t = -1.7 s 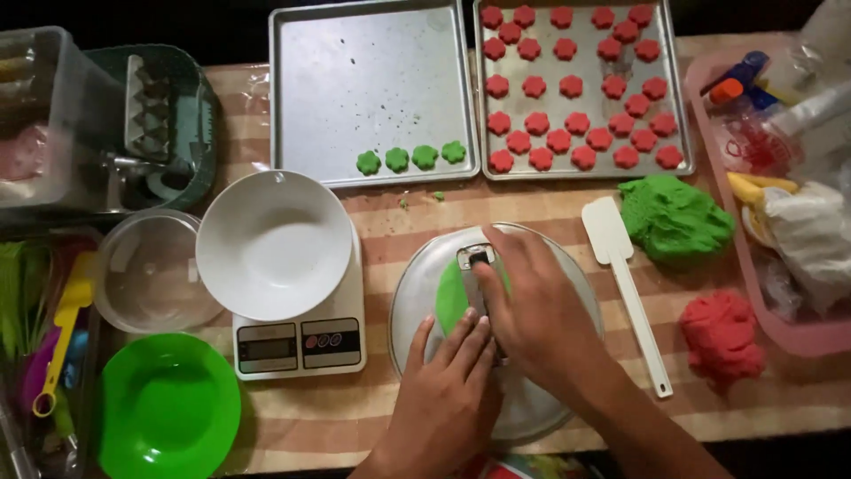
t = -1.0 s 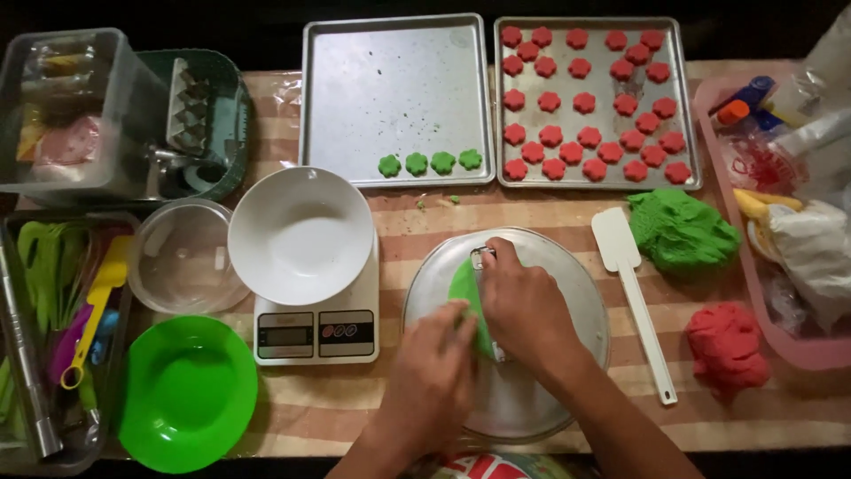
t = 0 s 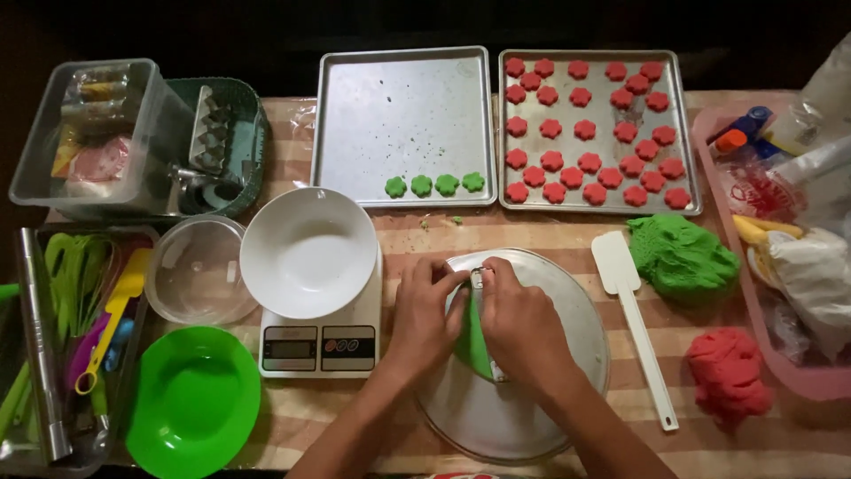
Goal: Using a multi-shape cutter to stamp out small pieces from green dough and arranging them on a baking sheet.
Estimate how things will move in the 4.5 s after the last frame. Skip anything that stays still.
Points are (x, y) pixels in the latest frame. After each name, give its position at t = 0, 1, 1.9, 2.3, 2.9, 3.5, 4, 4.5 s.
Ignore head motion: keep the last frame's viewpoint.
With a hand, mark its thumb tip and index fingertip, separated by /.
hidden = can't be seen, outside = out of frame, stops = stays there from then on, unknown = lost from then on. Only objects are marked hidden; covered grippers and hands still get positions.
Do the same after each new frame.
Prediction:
flattened green dough piece: (472, 333) (477, 334) (478, 330) (474, 333) (475, 329) (466, 343) (464, 361) (470, 378)
left hand: (465, 293)/(468, 277) (470, 311)/(466, 281) (471, 311)/(466, 291) (469, 308)/(468, 290) (462, 329)/(464, 305) (474, 355)/(461, 324) (497, 402)/(473, 326) (496, 417)/(474, 351)

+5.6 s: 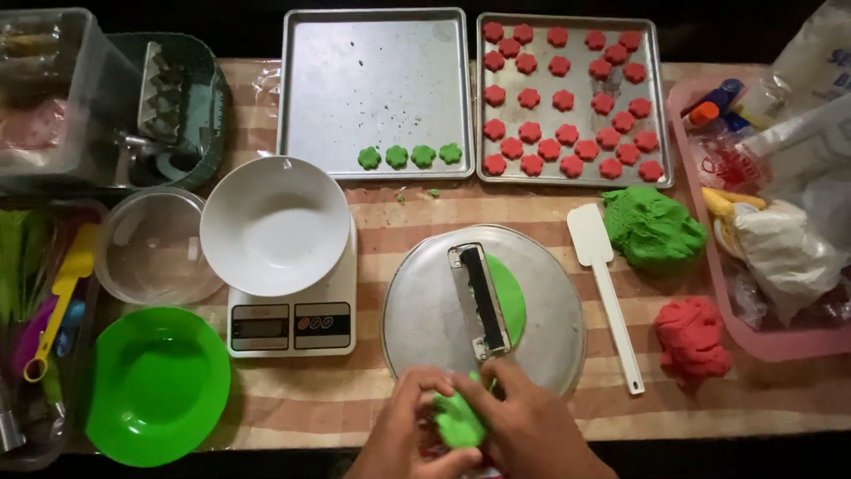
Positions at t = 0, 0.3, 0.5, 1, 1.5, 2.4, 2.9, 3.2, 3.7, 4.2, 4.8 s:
flattened green dough piece: (459, 415) (518, 418) (552, 384) (536, 339) (532, 332) (526, 311) (513, 294) (518, 298) (513, 293) (511, 286) (504, 281)
left hand: (478, 457)/(451, 398) (450, 361)/(462, 333) (467, 349)/(501, 302) (496, 338)/(506, 302) (496, 343)/(504, 308) (492, 344)/(505, 305) (490, 344)/(505, 306) (492, 345)/(503, 306) (494, 355)/(505, 282) (495, 351)/(507, 277) (491, 348)/(497, 271)
right hand: (475, 427)/(456, 375) (520, 417)/(503, 382) (544, 390)/(544, 350) (550, 370)/(524, 305) (516, 356)/(520, 302) (517, 330)/(511, 304) (514, 317)/(511, 301) (512, 324)/(500, 285) (509, 317)/(499, 282) (518, 307)/(502, 280) (515, 289)/(501, 274)

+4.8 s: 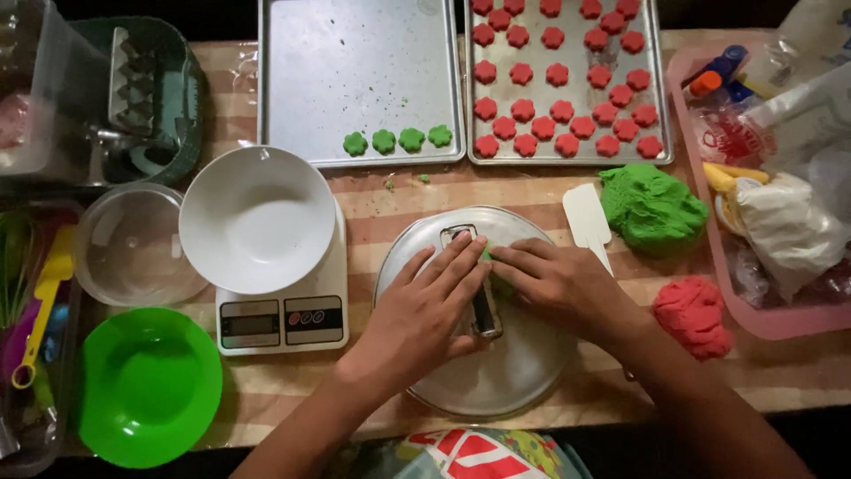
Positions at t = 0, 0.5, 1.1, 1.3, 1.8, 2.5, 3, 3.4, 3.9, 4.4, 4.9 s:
flattened green dough piece: (496, 271) (495, 255) (523, 254) (511, 254) stops
left hand: (486, 340)/(489, 261) (486, 341)/(489, 260) (482, 342)/(489, 257) (471, 353)/(488, 259) (463, 357)/(418, 273) stops
right hand: (509, 279)/(494, 264) (522, 258)/(498, 239) (512, 319)/(522, 264) (523, 334)/(526, 269) (445, 284)/(474, 231) (459, 277)/(475, 237) stops

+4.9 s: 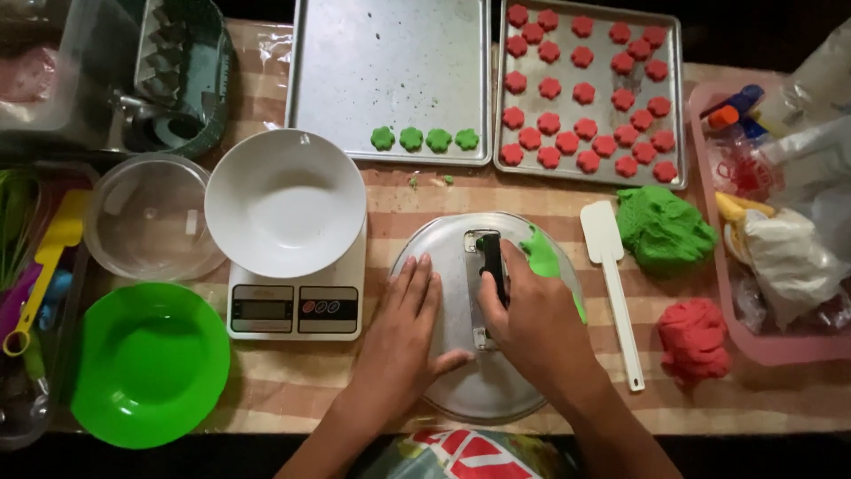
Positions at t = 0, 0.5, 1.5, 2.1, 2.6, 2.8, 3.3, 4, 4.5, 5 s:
metal multi-shape cutter with black handle: (485, 286) (486, 288) (489, 288) (488, 290) (494, 290) (492, 291) (530, 280) (618, 314) (623, 306) (617, 311)
left hand: (471, 356)/(437, 272) (473, 366)/(469, 286) (481, 317)/(495, 276) (502, 336)/(496, 276) (500, 376)/(473, 328) (485, 387)/(459, 333) (475, 393)/(453, 340) (490, 363)/(462, 305) (479, 342)/(454, 290) (472, 308)/(483, 280)
right hand: (485, 280)/(499, 245) (486, 279)/(501, 242) (489, 279)/(500, 242) (489, 281)/(496, 247) (496, 278)/(505, 243) (496, 280)/(505, 244) (547, 266)/(543, 229) (659, 306)/(638, 270) (660, 306)/(654, 270) (660, 309)/(648, 270)

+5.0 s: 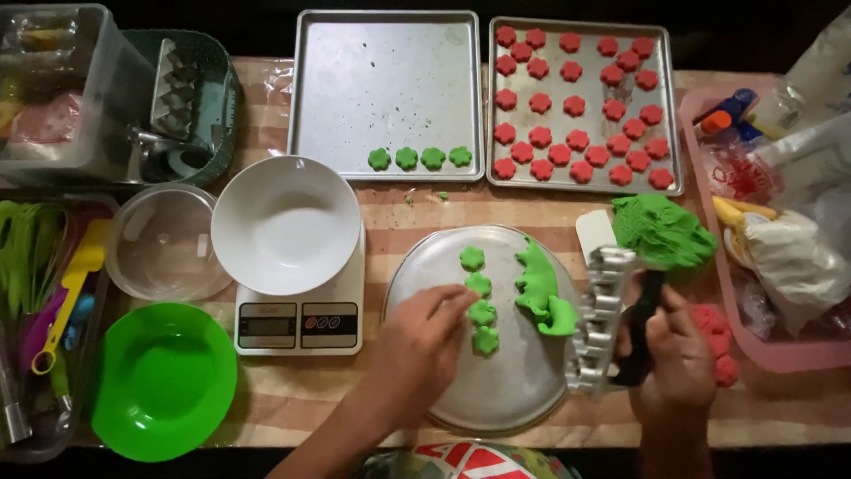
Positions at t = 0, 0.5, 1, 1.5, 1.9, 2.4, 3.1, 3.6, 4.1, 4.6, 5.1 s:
metal multi-shape cutter with black handle: (613, 321) (646, 320) (637, 326) (588, 330) (586, 287) (196, 46) (197, 96) stops
left hand: (465, 321)/(475, 293) (462, 279)/(494, 241) (441, 272)/(496, 240) (574, 384)/(562, 364) (555, 348)/(562, 340) (192, 99)/(183, 81) (192, 128)/(159, 88) (445, 262)/(487, 239) (458, 261)/(464, 262) (462, 254)/(468, 262) (463, 248)/(471, 259)
right hand: (653, 318)/(642, 278) (683, 319)/(678, 290) (676, 326)/(669, 297) (623, 346)/(630, 301) (597, 373)/(613, 317) (625, 356)/(632, 326) (625, 357)/(631, 327) (606, 371)/(615, 353) (633, 367)/(631, 356) (634, 363)/(634, 355) (595, 363)/(605, 343)

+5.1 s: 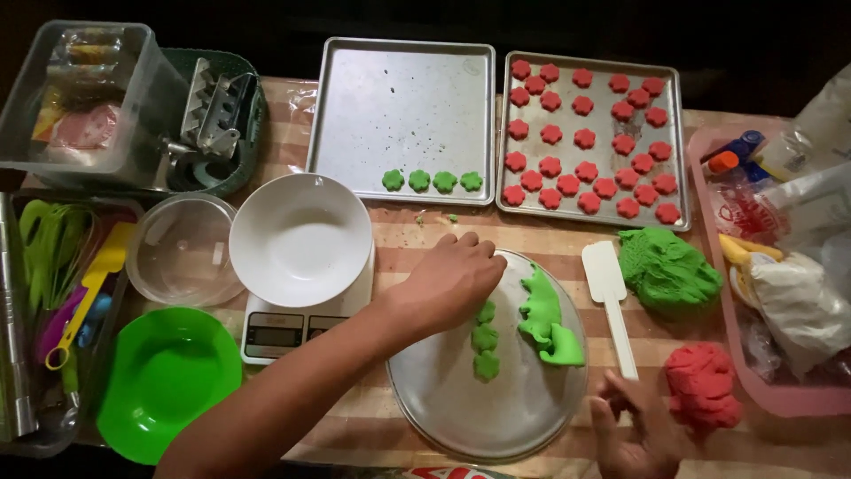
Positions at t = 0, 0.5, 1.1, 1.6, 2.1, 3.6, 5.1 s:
green dough flower: hidden hidden (358, 167) (368, 181) hidden (372, 179) hidden
green dough flower: (484, 311) (484, 311) (484, 311) (484, 311) (484, 311) (481, 292) hidden
left hand: (470, 272)/(478, 284) (491, 270)/(461, 270) (347, 158)/(371, 160) (354, 161)/(377, 170) (406, 140)/(425, 121) (459, 283)/(457, 296) (406, 147)/(422, 133)
right hand: (597, 396)/(608, 377) (558, 375)/(587, 341) (573, 371)/(596, 340) stops

